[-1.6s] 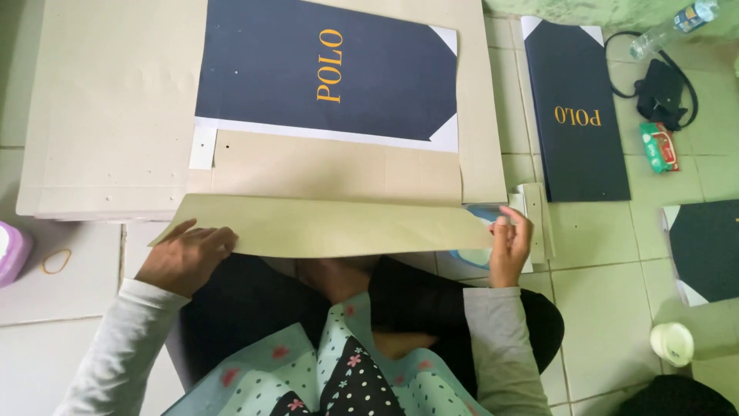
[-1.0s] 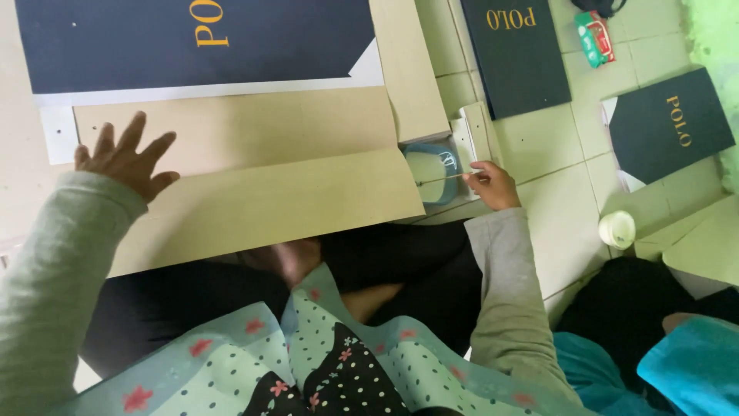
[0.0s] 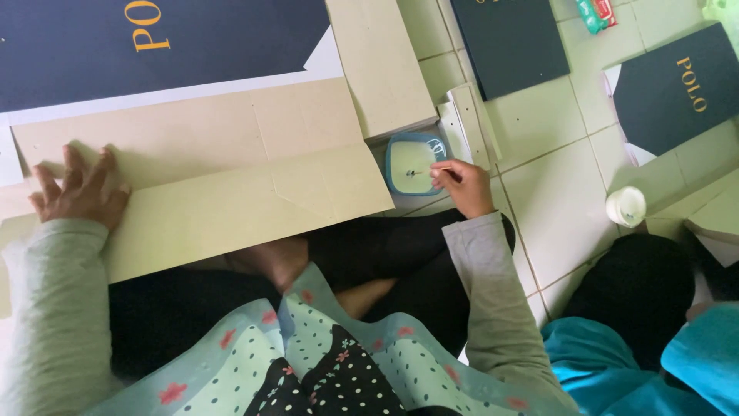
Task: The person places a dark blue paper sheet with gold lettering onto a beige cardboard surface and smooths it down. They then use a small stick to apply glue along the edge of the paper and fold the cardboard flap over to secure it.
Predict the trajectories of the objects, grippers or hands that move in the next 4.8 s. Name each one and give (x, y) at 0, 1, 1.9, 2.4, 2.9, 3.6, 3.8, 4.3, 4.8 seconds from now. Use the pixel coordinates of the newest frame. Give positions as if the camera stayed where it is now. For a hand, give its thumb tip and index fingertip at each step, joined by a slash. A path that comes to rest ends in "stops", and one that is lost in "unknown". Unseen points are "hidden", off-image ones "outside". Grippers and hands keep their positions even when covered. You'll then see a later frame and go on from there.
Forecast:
dark blue POLO paper sheet with beige inner side: (167, 98) (167, 98) (167, 98) (173, 104) (163, 104) (191, 100) (214, 101) (194, 106) (194, 106)
small wooden glue stick: (430, 172) (423, 182) (439, 162) (293, 76) (129, 57) (256, 36) (254, 26) (141, 135) (134, 146)
left hand: (125, 191)/(107, 150) (125, 191)/(109, 152) (126, 195)/(106, 152) (195, 187)/(181, 166) (193, 155)/(185, 151) (236, 204)/(233, 202) (217, 180)/(216, 177) (105, 158)/(81, 123) (113, 148)/(89, 118)
right hand: (434, 171)/(432, 169) (418, 180)/(425, 185) (452, 157)/(446, 159) (302, 66)/(302, 64) (132, 43)/(136, 42) (267, 27)/(263, 30) (264, 17)/(260, 19) (142, 126)/(149, 124) (137, 137)/(143, 138)

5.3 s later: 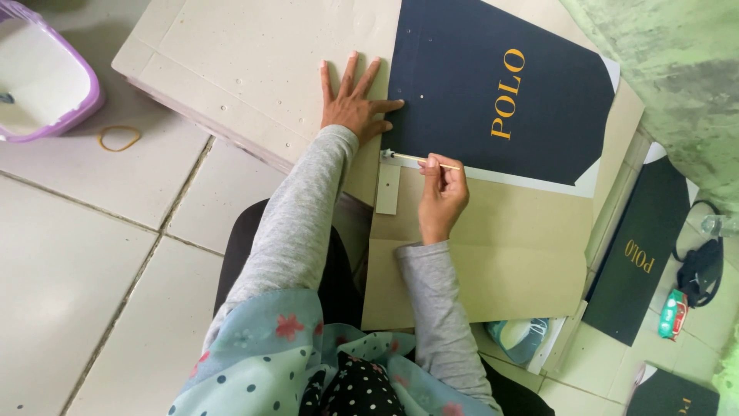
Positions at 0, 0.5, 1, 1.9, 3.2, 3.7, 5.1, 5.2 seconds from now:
small wooden glue stick: (423, 161) (463, 169) (472, 175) (475, 171) (447, 163) (419, 161) (429, 165) (434, 167)
right hand: (433, 160)/(432, 159) (476, 170)/(474, 170) (484, 176)/(483, 176) (488, 172)/(486, 172) (459, 161)/(457, 161) (430, 158)/(428, 158) (441, 164)/(439, 163) (444, 166)/(442, 164)

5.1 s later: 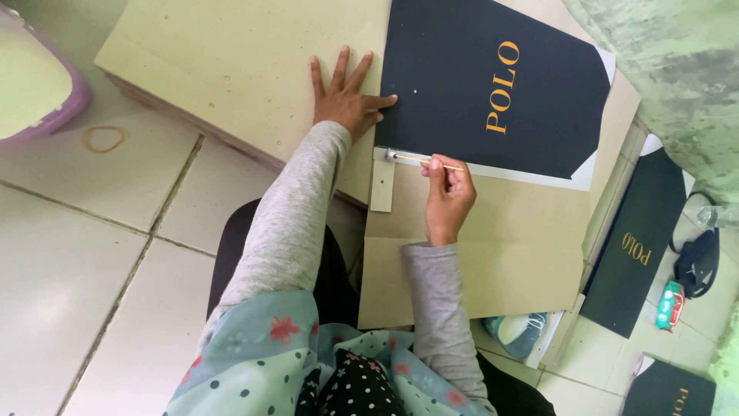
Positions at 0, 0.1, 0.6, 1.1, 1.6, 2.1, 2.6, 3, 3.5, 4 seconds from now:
small wooden glue stick: (425, 162) (429, 163) (469, 169) (481, 173) (442, 162) (497, 174) (450, 168) (478, 173) (496, 180) (452, 165)
right hand: (436, 160)/(435, 159) (440, 162)/(438, 161) (481, 168)/(480, 169) (492, 173)/(491, 173) (455, 159)/(453, 162) (506, 174)/(505, 176) (461, 165)/(459, 169) (490, 172)/(488, 174) (505, 181)/(505, 182) (462, 163)/(459, 165)

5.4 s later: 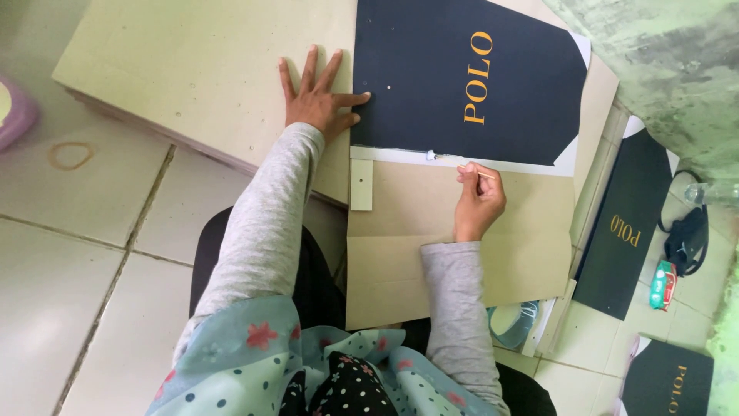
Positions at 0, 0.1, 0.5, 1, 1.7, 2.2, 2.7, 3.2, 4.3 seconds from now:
small wooden glue stick: (463, 166) (474, 168) (509, 171) (439, 166) (493, 175) (497, 172) (482, 169) (526, 175) (519, 179)
right hand: (473, 166)/(470, 168) (484, 167)/(481, 171) (516, 174)/(512, 174) (443, 165)/(441, 166) (504, 175)/(502, 176) (504, 173)/(500, 171) (492, 169)/(491, 169) (536, 179)/(537, 175) (526, 183)/(527, 179)

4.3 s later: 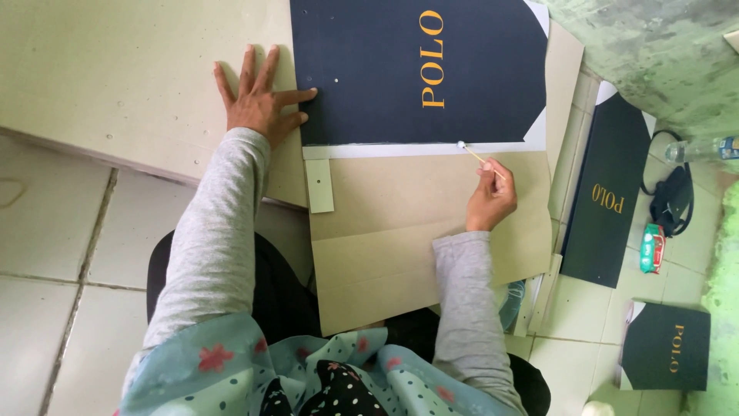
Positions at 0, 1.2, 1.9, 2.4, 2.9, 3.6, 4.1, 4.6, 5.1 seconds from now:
small wooden glue stick: (483, 161) (486, 166) (448, 167) (508, 162) (477, 163) (483, 162) (502, 161) (452, 166) (503, 164)
right hand: (490, 165)/(490, 161) (493, 170)/(495, 165) (457, 175)/(458, 168) (516, 166)/(519, 162) (481, 173)/(479, 162) (490, 167)/(494, 161) (506, 168)/(504, 157) (461, 172)/(461, 166) (511, 168)/(513, 164)

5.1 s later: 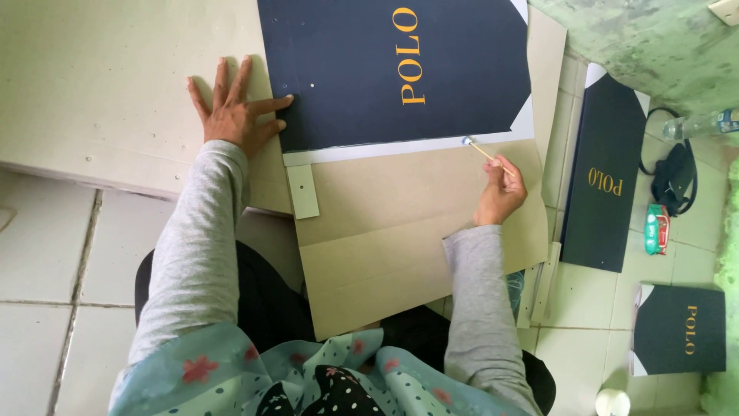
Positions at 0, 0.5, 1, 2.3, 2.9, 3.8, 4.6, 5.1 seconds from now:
dark blue POLO paper sheet with beige inner side: (411, 147) (411, 147) (411, 147) (409, 144) (410, 143) (407, 139) (357, 152) (342, 142)
small wooden glue stick: (488, 157) (483, 160) (482, 157) (517, 169) (501, 165) (513, 162) (505, 193) (491, 181)
left hand: (286, 126)/(289, 101) (284, 127)/(287, 102) (284, 126)/(288, 100) (370, 235)/(381, 199) (382, 283)/(404, 260) (391, 291)/(398, 275) (276, 315)/(282, 274) (380, 220)/(392, 193)
right hand: (496, 161)/(498, 157) (490, 169)/(486, 158) (492, 162)/(493, 158) (531, 184)/(528, 174) (521, 180)/(510, 164) (541, 173)/(525, 159) (519, 204)/(513, 194) (505, 186)/(504, 180)

